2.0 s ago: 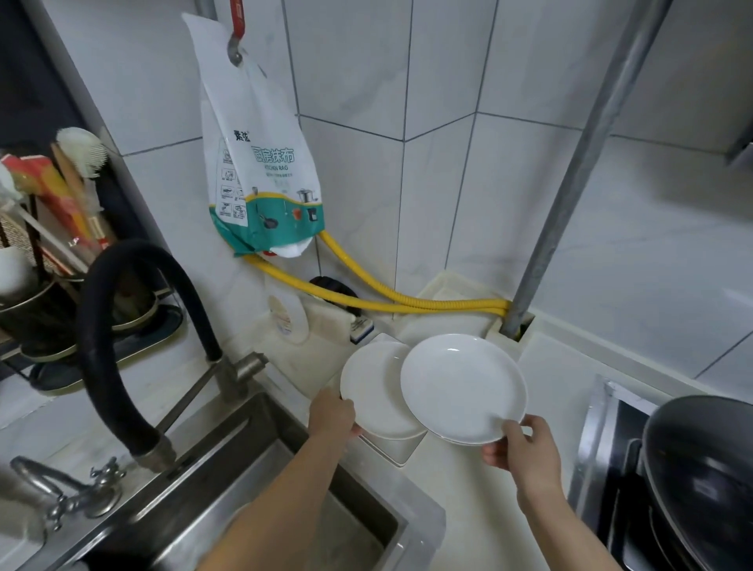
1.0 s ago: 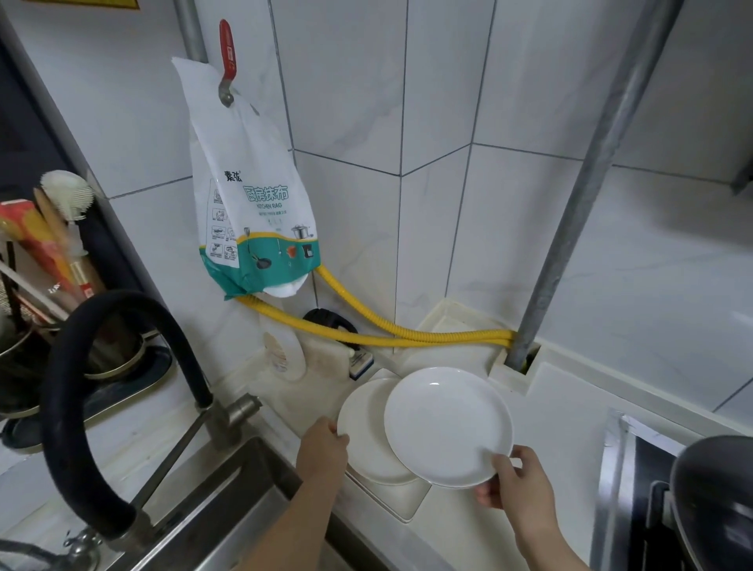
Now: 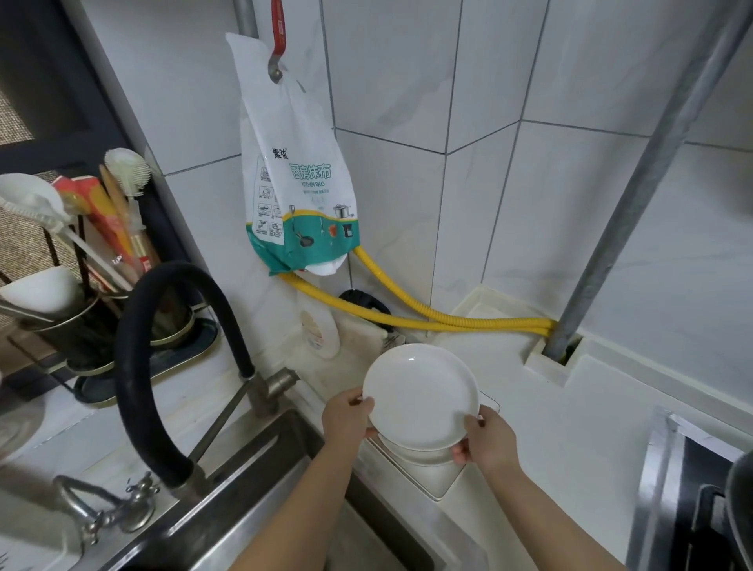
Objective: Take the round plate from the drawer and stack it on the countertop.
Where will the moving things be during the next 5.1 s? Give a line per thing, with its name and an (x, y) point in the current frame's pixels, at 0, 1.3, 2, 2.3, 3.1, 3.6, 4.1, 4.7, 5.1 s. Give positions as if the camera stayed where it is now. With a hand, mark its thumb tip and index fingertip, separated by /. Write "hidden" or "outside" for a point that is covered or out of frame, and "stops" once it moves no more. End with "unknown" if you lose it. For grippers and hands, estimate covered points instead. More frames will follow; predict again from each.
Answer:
round white plate: (420, 396) (425, 410) (430, 416) stops
left hand: (370, 402)/(365, 389) (379, 424)/(379, 421) outside outside unknown
right hand: (474, 423)/(465, 429) (462, 436)/(467, 444) outside/(443, 555) outside outside unknown

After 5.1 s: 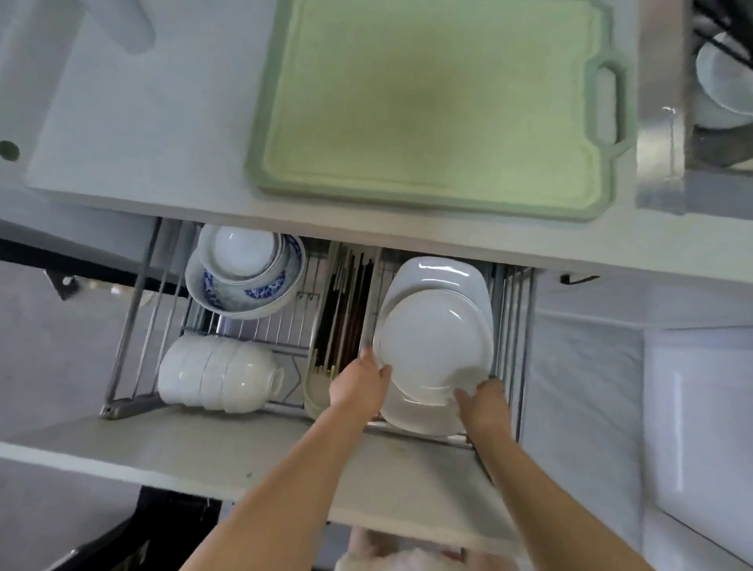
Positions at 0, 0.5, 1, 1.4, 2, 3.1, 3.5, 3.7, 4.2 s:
round white plate: (434, 345) (437, 345) (441, 350) (458, 355) (488, 349) (585, 386) outside outside outside
round white plate: hidden hidden hidden (393, 322) (406, 340) (453, 362) (629, 427) outside outside
left hand: (383, 361)/(363, 333) (387, 358)/(375, 325) (389, 366)/(377, 340) (385, 353)/(379, 337) (388, 349)/(378, 335) (409, 370)/(393, 345) (560, 443)/(543, 407) (731, 493)/(696, 437) outside
right hand: (458, 392)/(481, 388) (463, 387)/(470, 387) (480, 393)/(479, 387) (498, 394)/(499, 388) (528, 389)/(535, 390) (648, 459)/(654, 438) outside outside outside

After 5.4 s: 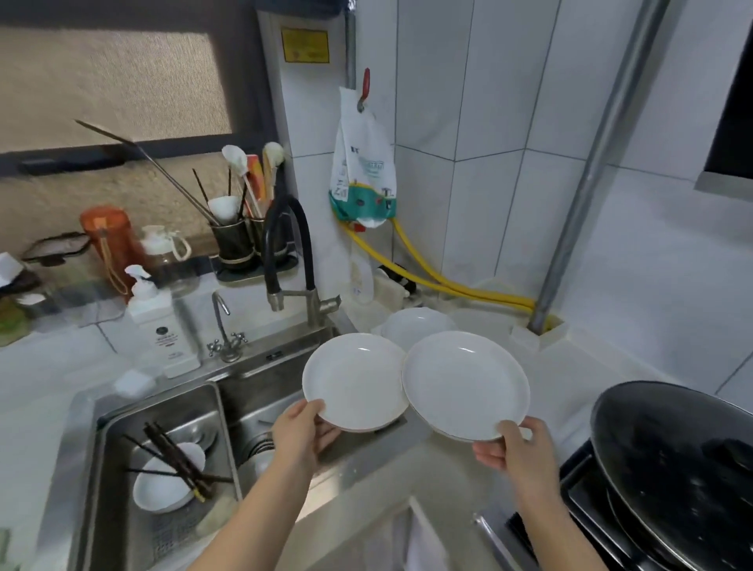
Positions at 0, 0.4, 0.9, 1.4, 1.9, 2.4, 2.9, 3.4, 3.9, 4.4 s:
round white plate: (466, 386) (469, 356) (480, 344) (475, 341) (464, 336) (441, 330) (422, 319) (419, 328) stops
round white plate: (355, 381) (385, 337) (408, 323) (410, 328) (409, 329) (393, 325) (401, 340) hidden hidden hidden
left hand: (323, 405)/(321, 399) (358, 352)/(347, 347) (381, 326)/(377, 320) (385, 330)/(383, 326) (386, 328)/(382, 326) (388, 326)/(381, 326) (384, 305)/(388, 295) (380, 321)/(384, 311) stops
right hand: (503, 429)/(506, 423) (494, 386)/(499, 382) (494, 369)/(499, 368) (492, 363)/(494, 361) (482, 354)/(482, 353) (462, 344)/(460, 343) (446, 333)/(441, 332) (449, 333)/(443, 333) (450, 339)/(449, 346) (446, 340)/(452, 346)

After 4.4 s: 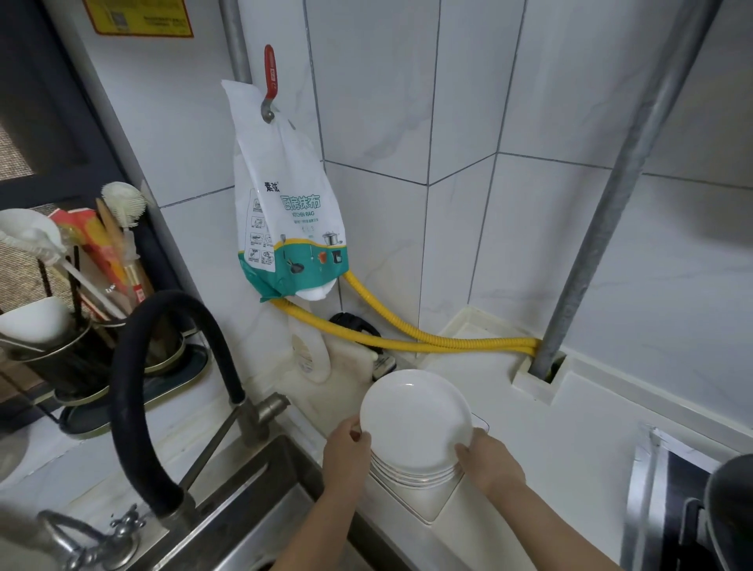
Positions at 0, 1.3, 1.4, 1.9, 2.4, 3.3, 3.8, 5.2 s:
round white plate: (416, 420) (409, 401) stops
left hand: (364, 431)/(361, 416) outside outside unknown
right hand: (463, 441)/(469, 442) outside outside unknown

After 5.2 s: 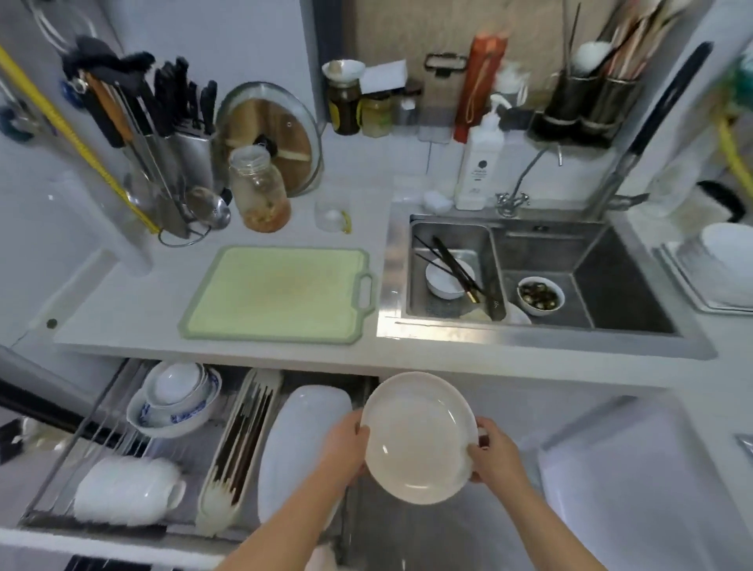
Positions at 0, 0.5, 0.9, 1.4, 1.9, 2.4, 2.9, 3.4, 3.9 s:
round white plate: (419, 437) (605, 413) (694, 336) (731, 267) outside outside outside outside (737, 243)
left hand: (367, 426)/(376, 416) (545, 390)/(564, 393) (636, 302)/(642, 309) (680, 226)/(674, 230) (707, 208)/(710, 206) (702, 220)/(711, 220) (694, 230)/(719, 226) (696, 227)/(690, 231) (644, 272)/(635, 281)
right hand: (473, 453)/(464, 425) (688, 455)/(678, 457) outside outside outside outside outside outside (724, 312)/(729, 312)

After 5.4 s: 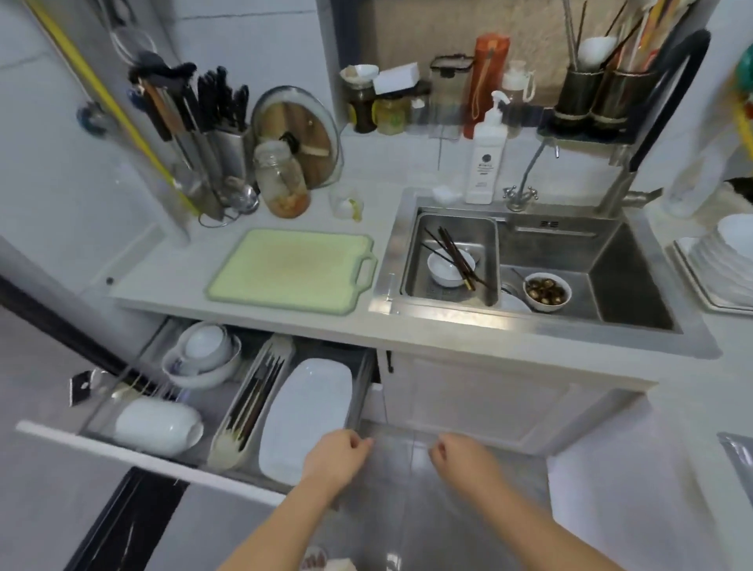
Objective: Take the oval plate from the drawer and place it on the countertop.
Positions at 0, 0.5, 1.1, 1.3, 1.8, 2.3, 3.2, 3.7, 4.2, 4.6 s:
oval white plate: (306, 420) (306, 420) (306, 420) (306, 420) (309, 417) (309, 423) (269, 415) (330, 455) (465, 471) (580, 424)
left hand: (369, 436)/(359, 457) (245, 430)/(238, 449) (246, 425)/(244, 437) (262, 420)/(263, 428) (274, 410)/(273, 398) (271, 407)/(274, 399) (228, 382)/(236, 388) (284, 408)/(288, 410) (410, 403)/(421, 407) (532, 346)/(535, 355)
right hand: (434, 444)/(449, 462) (300, 440)/(305, 456) (297, 425)/(300, 432) (301, 428)/(310, 432) (320, 427)/(345, 416) (339, 429)/(356, 419) (314, 418)/(312, 420) (387, 477)/(378, 471) (540, 528)/(547, 522) (667, 496)/(672, 480)

